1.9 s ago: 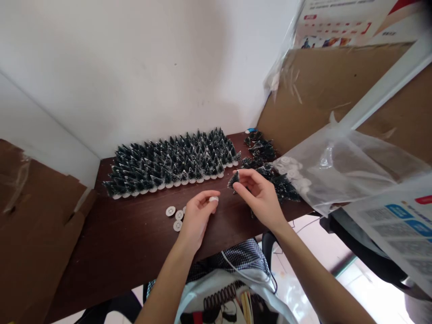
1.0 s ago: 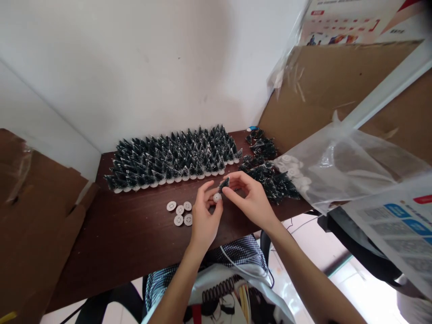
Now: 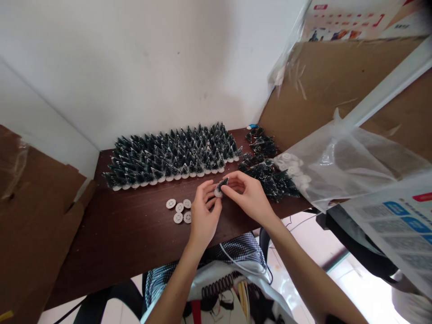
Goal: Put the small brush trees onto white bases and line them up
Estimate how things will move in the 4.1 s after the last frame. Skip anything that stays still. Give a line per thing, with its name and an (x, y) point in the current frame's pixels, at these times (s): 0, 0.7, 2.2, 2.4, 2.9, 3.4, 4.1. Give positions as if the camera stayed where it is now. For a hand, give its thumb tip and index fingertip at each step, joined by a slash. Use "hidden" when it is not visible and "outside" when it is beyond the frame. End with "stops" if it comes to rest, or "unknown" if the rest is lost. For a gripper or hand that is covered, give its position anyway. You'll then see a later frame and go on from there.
small green brush tree: (223, 184) (222, 183) (219, 187) (219, 186) (218, 187) (216, 186) (240, 153)
round white base: (218, 193) (218, 192) (217, 193) (216, 193) (216, 192) (214, 191) (233, 159)
left hand: (221, 197)/(213, 182) (219, 198)/(213, 182) (219, 198)/(211, 183) (219, 198)/(211, 182) (216, 197)/(203, 180) (215, 197)/(198, 179) (213, 195)/(196, 179)
right hand: (222, 188)/(223, 182) (222, 187)/(223, 182) (219, 191)/(220, 190) (219, 191)/(220, 190) (219, 194)/(216, 186) (218, 193)/(215, 184) (233, 160)/(241, 149)

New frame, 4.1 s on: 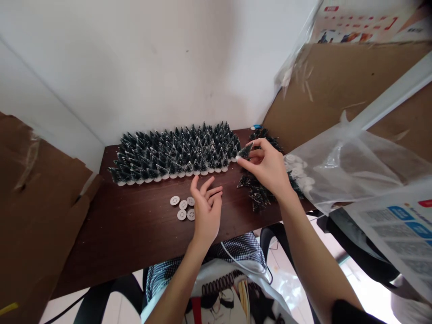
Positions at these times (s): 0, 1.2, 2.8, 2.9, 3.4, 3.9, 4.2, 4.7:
small green brush tree: (246, 152) (234, 160) stops
round white base: (238, 158) (230, 167) stops
round white base: (191, 201) (191, 201) hidden (196, 176) (222, 182) (225, 190) stops
right hand: (238, 159)/(246, 148) (236, 168)/(231, 156) (188, 189)/(186, 188) (193, 179)/(192, 177) (221, 185)/(220, 178) (225, 192)/(231, 181) (237, 175)/(238, 171) (245, 184)/(238, 181)

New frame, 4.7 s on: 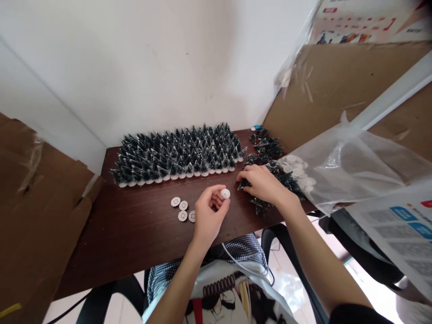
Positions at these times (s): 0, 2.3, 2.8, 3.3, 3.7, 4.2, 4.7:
small green brush tree: (244, 184) hidden hidden (210, 177) (231, 185) (230, 189) (231, 189)

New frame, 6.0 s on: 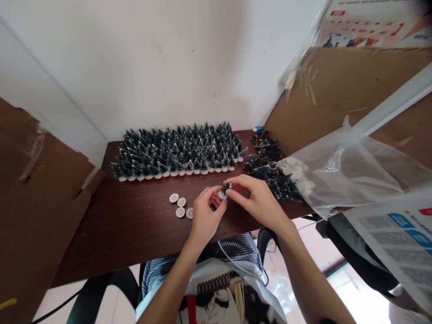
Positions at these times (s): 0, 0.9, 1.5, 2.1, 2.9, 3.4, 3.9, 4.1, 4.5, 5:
round white base: (223, 193) (217, 190) (218, 187) (246, 159) (246, 166) (252, 165) (242, 161) (239, 167) stops
small green brush tree: (227, 187) (225, 184) (223, 183) (256, 154) (248, 159) (255, 157) (247, 155) (240, 161) stops
left hand: (225, 199)/(226, 190) (222, 197)/(215, 181) (223, 198)/(215, 181) (223, 199)/(216, 181) (223, 199)/(217, 182) (222, 199)/(217, 182) (222, 199)/(218, 182) stops
right hand: (228, 191)/(223, 187) (220, 195)/(221, 183) (221, 192)/(216, 183) (244, 162)/(245, 155) (246, 168)/(243, 163) (254, 165)/(256, 163) (244, 163)/(242, 158) (241, 168)/(239, 164) (241, 171)/(237, 163) (242, 167)/(240, 162)

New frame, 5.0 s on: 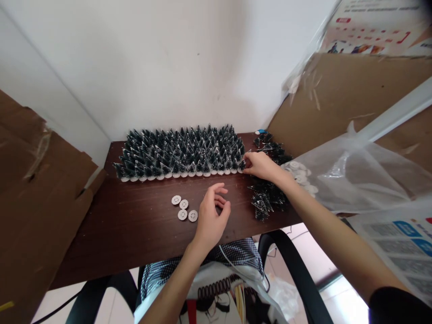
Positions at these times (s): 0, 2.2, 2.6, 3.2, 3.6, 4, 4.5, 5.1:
round white base: (184, 204) (183, 202) (217, 183) (229, 199) (228, 200) (229, 198) stops
left hand: (226, 202)/(224, 187) (226, 204)/(228, 204) (227, 199)/(224, 188) (232, 203)/(228, 187) (231, 201)/(231, 195) stops
right hand: (245, 170)/(243, 165) (189, 198)/(184, 202) (218, 189)/(215, 176) (230, 203)/(228, 187) (230, 203)/(228, 187) (231, 201)/(229, 187) (230, 200)/(229, 187) (232, 198)/(231, 197)

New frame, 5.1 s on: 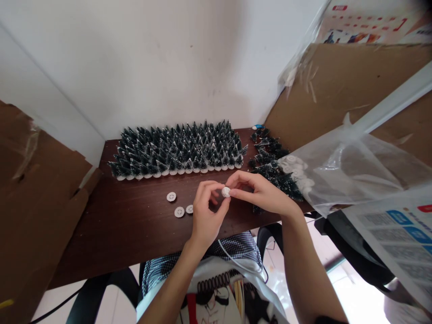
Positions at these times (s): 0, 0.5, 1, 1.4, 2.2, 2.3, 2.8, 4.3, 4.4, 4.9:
small green brush tree: hidden hidden (264, 177) (266, 171) (268, 167) (268, 165) (269, 164) (240, 186) stops
right hand: (228, 193)/(228, 192) (248, 174)/(247, 167) (258, 179)/(253, 172) (258, 174)/(257, 165) (261, 168)/(260, 160) (262, 166)/(262, 158) (264, 164)/(262, 159) (238, 190)/(227, 182) (238, 189)/(227, 181) (234, 189)/(225, 179)

